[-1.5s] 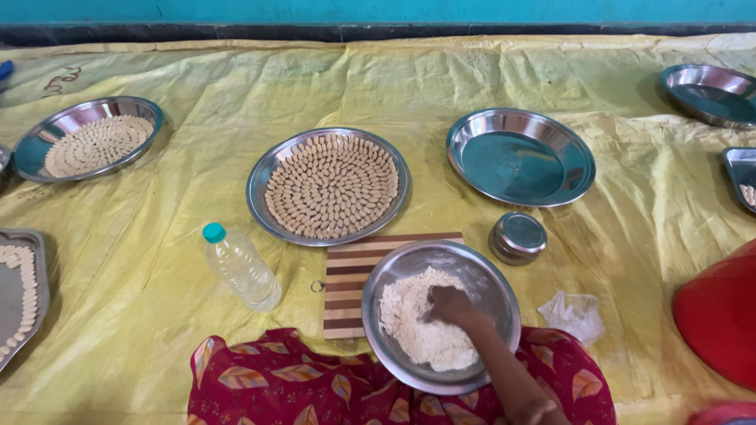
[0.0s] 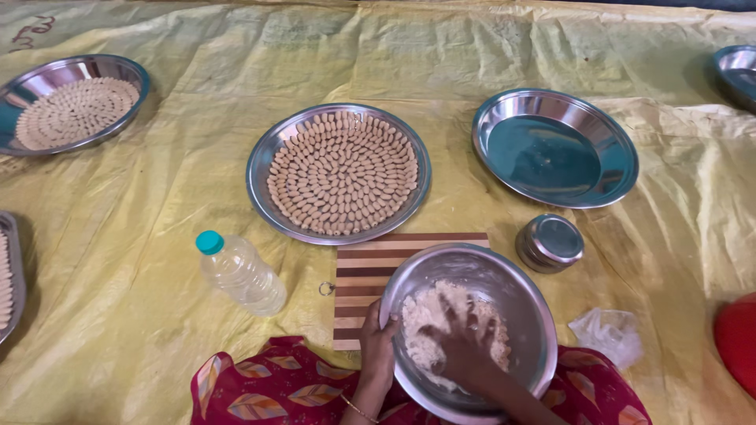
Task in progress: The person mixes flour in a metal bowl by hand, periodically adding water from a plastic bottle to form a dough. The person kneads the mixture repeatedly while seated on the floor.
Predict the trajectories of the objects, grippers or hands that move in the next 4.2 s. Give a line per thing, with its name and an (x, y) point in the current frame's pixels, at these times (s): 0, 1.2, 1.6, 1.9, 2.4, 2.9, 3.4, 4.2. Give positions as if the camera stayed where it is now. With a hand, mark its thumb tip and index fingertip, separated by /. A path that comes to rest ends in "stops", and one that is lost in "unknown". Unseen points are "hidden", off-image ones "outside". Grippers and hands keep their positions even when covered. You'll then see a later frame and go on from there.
right hand: (434, 373)/(425, 334) (474, 320)/(470, 299) (474, 304)/(478, 292) (417, 333)/(413, 302) (466, 360)/(458, 317) (483, 315)/(484, 305) (480, 319)/(484, 294) (469, 294)/(478, 278)

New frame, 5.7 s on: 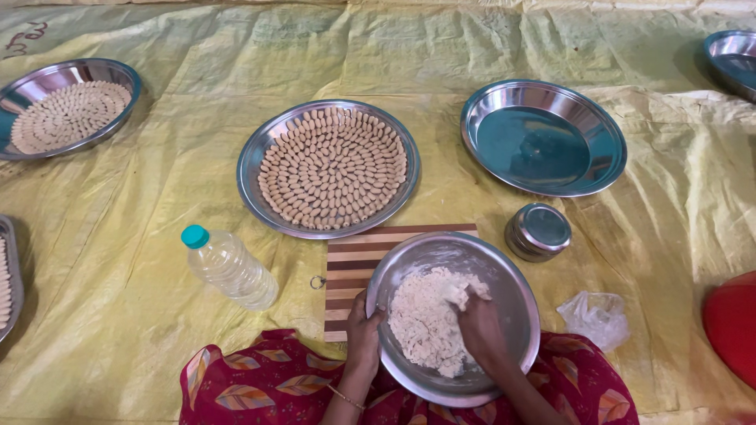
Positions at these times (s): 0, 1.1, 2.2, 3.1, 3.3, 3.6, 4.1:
steel mixing bowl: (452, 319) (452, 322) (451, 323) (469, 321) (448, 320) stops
left hand: (383, 309)/(378, 291) (383, 311)/(376, 291) (383, 310)/(376, 290) (399, 314)/(390, 290) (385, 317)/(375, 293) stops
right hand: (454, 305)/(469, 291) (451, 301)/(476, 279) (428, 315)/(449, 306) (465, 348)/(466, 322) (451, 338)/(452, 323) (463, 311)/(461, 315) (460, 312)/(464, 294)

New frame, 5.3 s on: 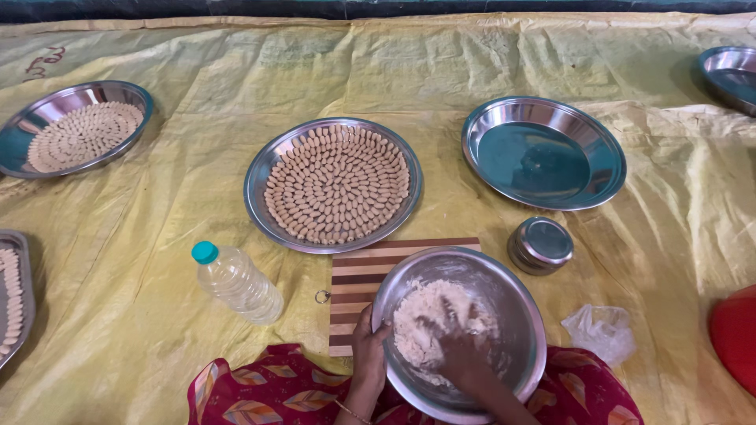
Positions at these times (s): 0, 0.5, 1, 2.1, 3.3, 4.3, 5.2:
right hand: (425, 373)/(426, 324) (460, 333)/(463, 301) (409, 310)/(415, 299) (426, 321)/(444, 287) (467, 336)/(467, 308) (434, 346)/(431, 341) (434, 287)/(434, 279)

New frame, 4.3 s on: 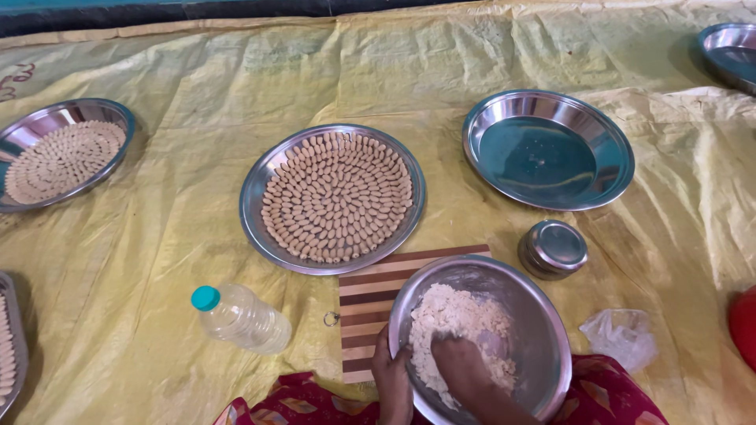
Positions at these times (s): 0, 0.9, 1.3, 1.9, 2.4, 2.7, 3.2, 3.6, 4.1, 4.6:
crumbly flour dough: (461, 340) (457, 348) (467, 343) (461, 342) (455, 346) (463, 345) (466, 342) (462, 346) (461, 349) (478, 349)
right hand: (448, 356)/(445, 351) (443, 294)/(442, 285) (417, 365)/(420, 339) (454, 384)/(452, 318) (463, 346)/(463, 318) (467, 349)/(468, 321) (445, 356)/(439, 346) (449, 357)/(445, 328) (451, 296)/(444, 294) (448, 392)/(443, 367)

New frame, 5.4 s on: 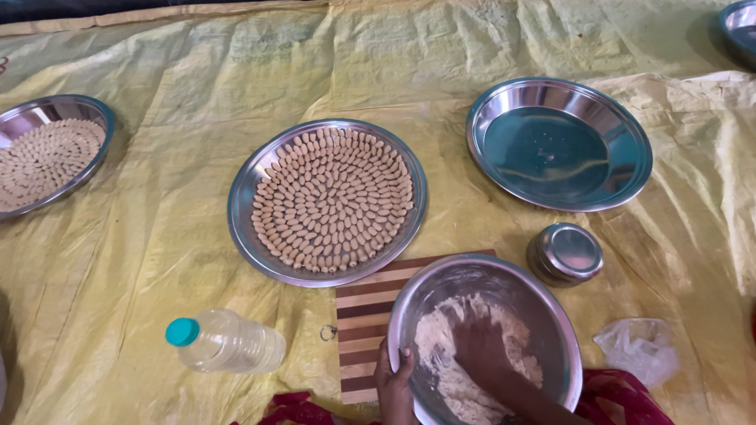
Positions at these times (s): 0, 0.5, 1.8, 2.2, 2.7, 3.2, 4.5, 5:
crumbly flour dough: (475, 357) (468, 356) (468, 350) (464, 346) (458, 338) (463, 327) (460, 330) (458, 333)
teal bottle cap: (182, 332) (182, 332) (182, 332) (182, 332) (182, 332) (210, 321) (193, 315) hidden
left hand: (409, 348)/(401, 331) (410, 346)/(400, 326) (410, 350)/(402, 329) (410, 348)/(402, 331) (404, 343)/(374, 313) (213, 323)/(222, 299) (204, 312)/(180, 300) outside/(379, 414)
right hand: (456, 351)/(453, 309) (445, 338)/(454, 296) (482, 394)/(457, 344) (495, 389)/(493, 352) (488, 353)/(478, 322) (493, 340)/(487, 314) (490, 344)/(487, 320) (489, 346)/(484, 318)

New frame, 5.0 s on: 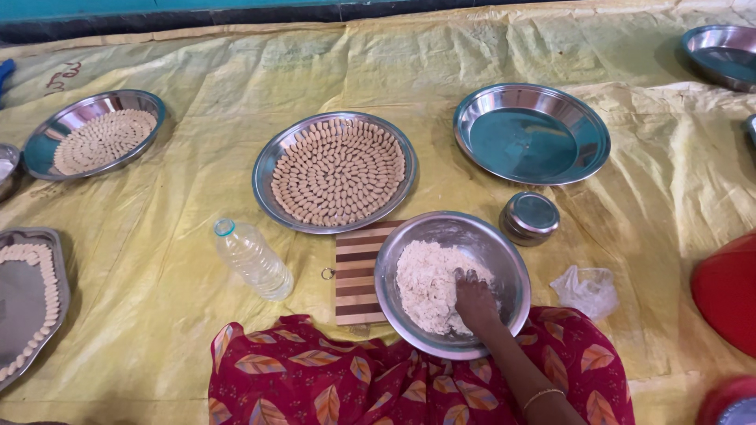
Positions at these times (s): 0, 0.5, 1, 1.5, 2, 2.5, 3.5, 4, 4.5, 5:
clear plastic water bottle: (254, 260) (247, 257) (298, 248) (353, 270) (354, 270) (352, 267) (352, 265) (342, 273) (322, 274) (344, 277)
left hand: (378, 328)/(357, 297) (287, 251)/(218, 263) (324, 247)/(291, 216) (379, 278)/(376, 231) (380, 279)/(399, 237) (377, 270)/(401, 242) (377, 269)/(402, 245) (369, 278)/(365, 234) (349, 282)/(346, 236) (370, 279)/(383, 248)
right hand: (466, 297)/(463, 274) (464, 301)/(463, 287) (487, 274)/(479, 264) (470, 271)/(462, 267) (465, 269)/(449, 269) (463, 271)/(446, 270) (452, 273)/(443, 274) (412, 283)/(402, 293) (473, 252)/(476, 255) (454, 273)/(446, 274)

